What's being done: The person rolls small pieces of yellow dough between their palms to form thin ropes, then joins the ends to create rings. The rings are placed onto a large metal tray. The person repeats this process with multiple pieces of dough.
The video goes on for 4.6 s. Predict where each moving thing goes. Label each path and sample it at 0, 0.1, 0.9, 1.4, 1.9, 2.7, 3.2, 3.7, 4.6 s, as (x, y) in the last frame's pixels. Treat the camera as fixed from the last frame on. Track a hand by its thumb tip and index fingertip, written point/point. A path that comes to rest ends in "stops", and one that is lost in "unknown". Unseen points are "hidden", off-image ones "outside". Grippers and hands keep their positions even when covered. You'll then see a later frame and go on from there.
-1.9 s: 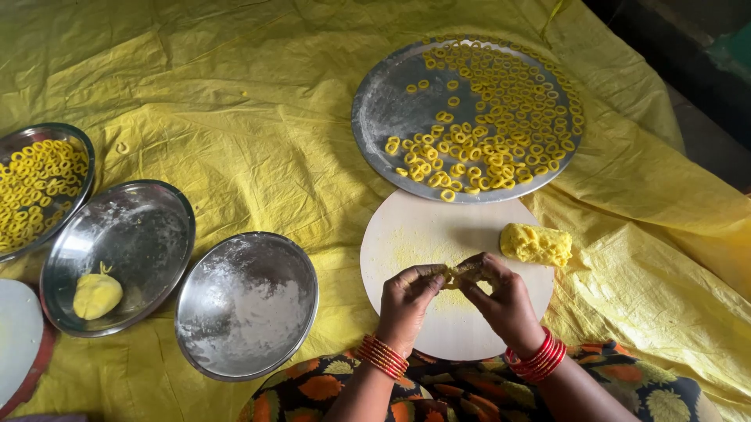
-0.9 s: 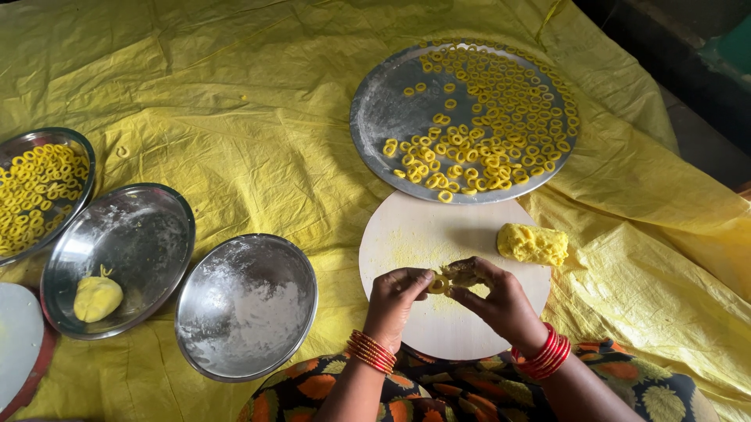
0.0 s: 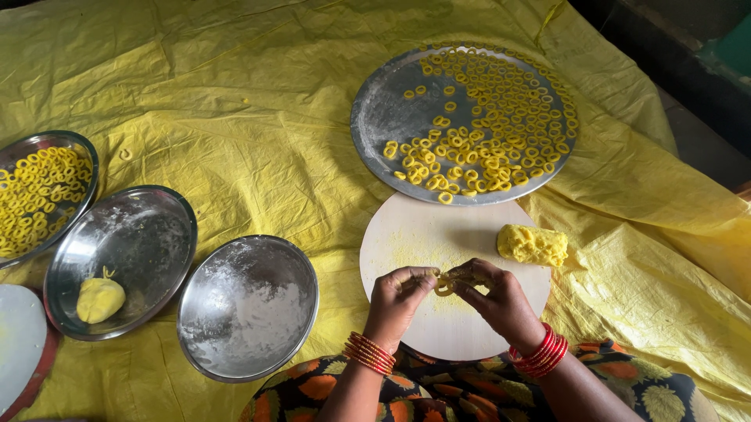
right hand: (455, 289)/(451, 277) (454, 290)/(448, 277) (455, 290)/(452, 259) (456, 290)/(453, 267) (456, 287)/(453, 266) (456, 287)/(453, 269) stops

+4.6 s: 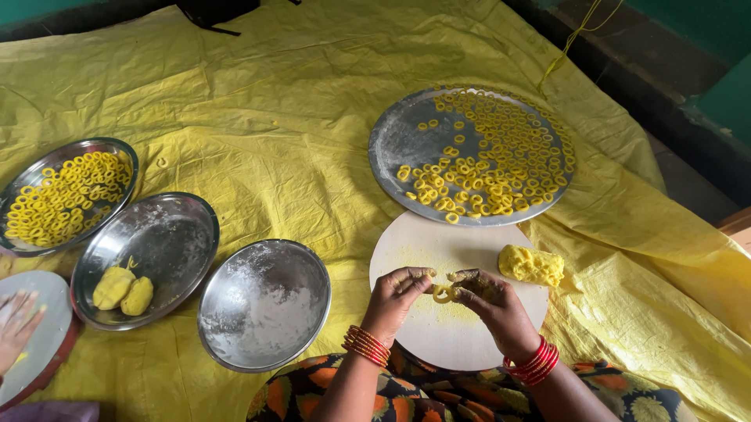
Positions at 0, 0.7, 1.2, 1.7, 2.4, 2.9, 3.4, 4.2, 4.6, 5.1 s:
small yellow dough ring: (442, 293) (441, 296) (444, 297) (445, 298) (426, 293) (412, 276) (418, 215) (417, 181) hidden hidden
large yellow dough lump: (530, 265) (530, 265) (530, 265) (530, 265) (530, 265) (530, 265) (530, 265) (530, 265) (530, 265) (516, 269)
left hand: (428, 280)/(431, 275) (433, 279)/(436, 286) (440, 292)/(439, 290) (441, 296)/(433, 285) (423, 294)/(415, 283) (412, 280)/(404, 265) (353, 230)/(351, 224) (331, 231)/(329, 225) (312, 239)/(304, 231) (305, 254)/(292, 248)
right hand: (459, 292)/(454, 282) (457, 294)/(452, 284) (460, 294)/(454, 283) (459, 297)/(452, 284) (439, 299)/(432, 286) (429, 284)/(423, 271) (424, 209)/(421, 209) (412, 183)/(409, 175) (488, 247)/(496, 237) (515, 296)/(516, 243)

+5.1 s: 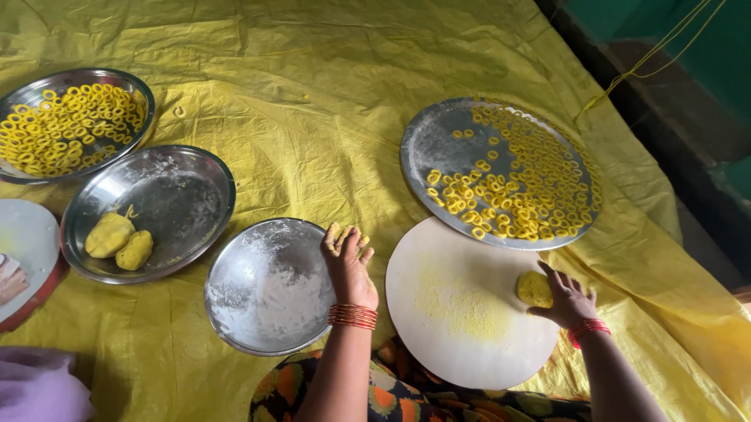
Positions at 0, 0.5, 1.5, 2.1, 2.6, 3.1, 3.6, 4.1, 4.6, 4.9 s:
large yellow dough lump: (540, 290) (519, 283) (491, 288) (487, 287) (546, 279) (549, 294) stops
left hand: (354, 234)/(337, 225) (476, 343)/(461, 297) (576, 417)/(596, 387) (541, 411)/(569, 400) (451, 308)/(432, 271) (441, 293)/(422, 267) (440, 286)/(418, 266) (442, 287)/(421, 268) (448, 290)/(426, 271) (448, 288)/(426, 262)
right hand: (528, 315)/(539, 265) (510, 299)/(523, 264) (485, 309)/(489, 267) (483, 308)/(485, 267) (530, 303)/(558, 262) (572, 283)/(571, 268) (553, 286)/(553, 276) (561, 270)/(564, 267) (544, 285)/(547, 275) (557, 278)/(553, 277)

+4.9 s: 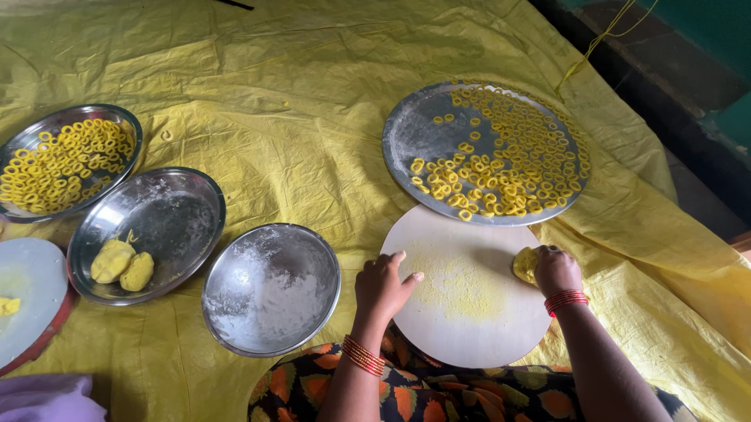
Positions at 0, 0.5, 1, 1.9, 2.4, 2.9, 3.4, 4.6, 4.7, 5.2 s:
small yellow dough piece: hidden hidden (450, 243) (420, 278) (400, 302) (424, 289) (440, 287) (432, 299) (426, 297) (426, 292)
left hand: (420, 276)/(399, 253) (358, 232)/(374, 214) (334, 248)/(380, 208) (377, 264)/(431, 225) (346, 256)/(382, 210) (369, 267)/(413, 231) (379, 271)/(434, 239) (381, 259)/(431, 233) (374, 258)/(422, 230) (370, 255)/(415, 223)
right hand: (543, 254)/(540, 253) (567, 246)/(569, 239) (469, 276)/(458, 258) (432, 322)/(443, 265) (412, 381)/(409, 310) (427, 335)/(441, 276) (440, 322)/(456, 258) (438, 311)/(435, 292) (437, 318)/(431, 297) (443, 314)/(434, 290)

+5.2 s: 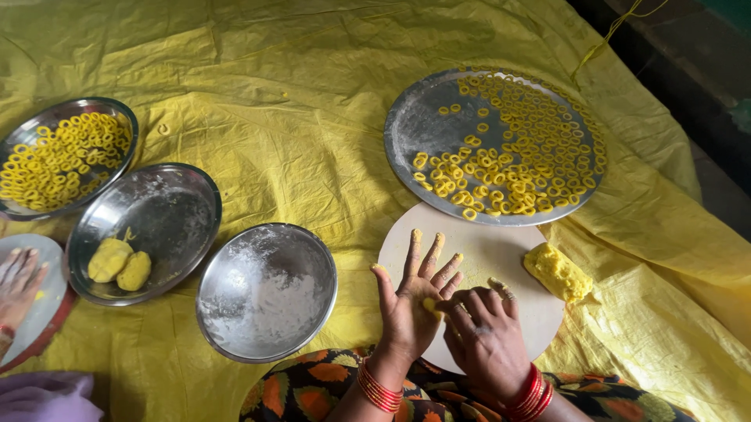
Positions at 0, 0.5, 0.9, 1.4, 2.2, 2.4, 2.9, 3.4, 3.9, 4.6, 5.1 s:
small yellow dough piece: (431, 305) (439, 301) (407, 313) (483, 303) (407, 308) (402, 306) (429, 311) (402, 315) (463, 308) (458, 303) (460, 303)
left hand: (371, 266)/(420, 229) (374, 269)/(421, 229) (348, 273)/(374, 222) (445, 310)/(467, 270) (339, 265)/(382, 226) (330, 269)/(374, 223) (383, 287)/(415, 239) (347, 270)/(376, 231) (430, 293)/(447, 254) (414, 285)/(446, 255) (417, 285)/(451, 249)
right hand: (449, 328)/(439, 303) (454, 317)/(452, 284) (419, 381)/(416, 324) (491, 296)/(493, 251) (460, 355)/(447, 309) (437, 350)/(445, 289) (437, 361)/(443, 297) (425, 405)/(411, 325) (468, 313)/(472, 265) (460, 325)/(468, 270) (468, 325)/(475, 271)

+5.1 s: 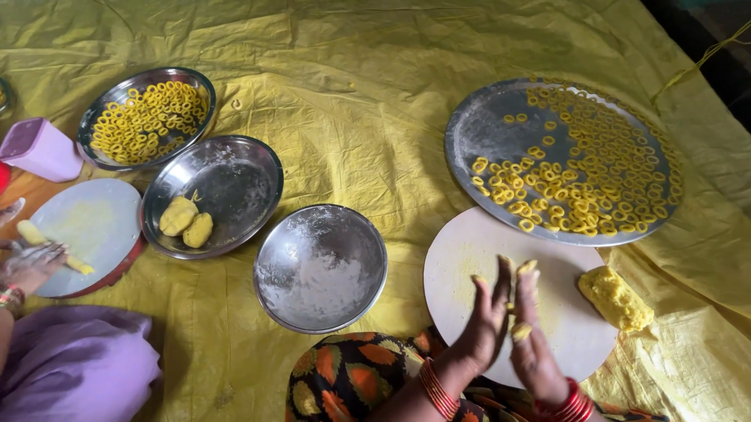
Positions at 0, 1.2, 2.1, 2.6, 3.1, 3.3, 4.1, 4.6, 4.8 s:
small yellow dough piece: (510, 306) (467, 289) (478, 305) (444, 307) (479, 310) (493, 305) (515, 306) (496, 305) (469, 301)
left hand: (473, 280)/(504, 253) (413, 255)/(465, 222) (436, 270)/(476, 237) (388, 251)/(432, 215) (442, 265)/(484, 231) (454, 271)/(493, 240) (480, 292)/(502, 261) (455, 274)/(500, 259) (424, 260)/(472, 238)
right hand: (518, 328)/(529, 278) (518, 369)/(519, 304) (477, 357)/(490, 299) (460, 368)/(463, 328) (481, 371)/(493, 311) (490, 349)/(513, 281) (528, 320)/(530, 274) (500, 336)/(512, 278) (478, 370)/(476, 306)

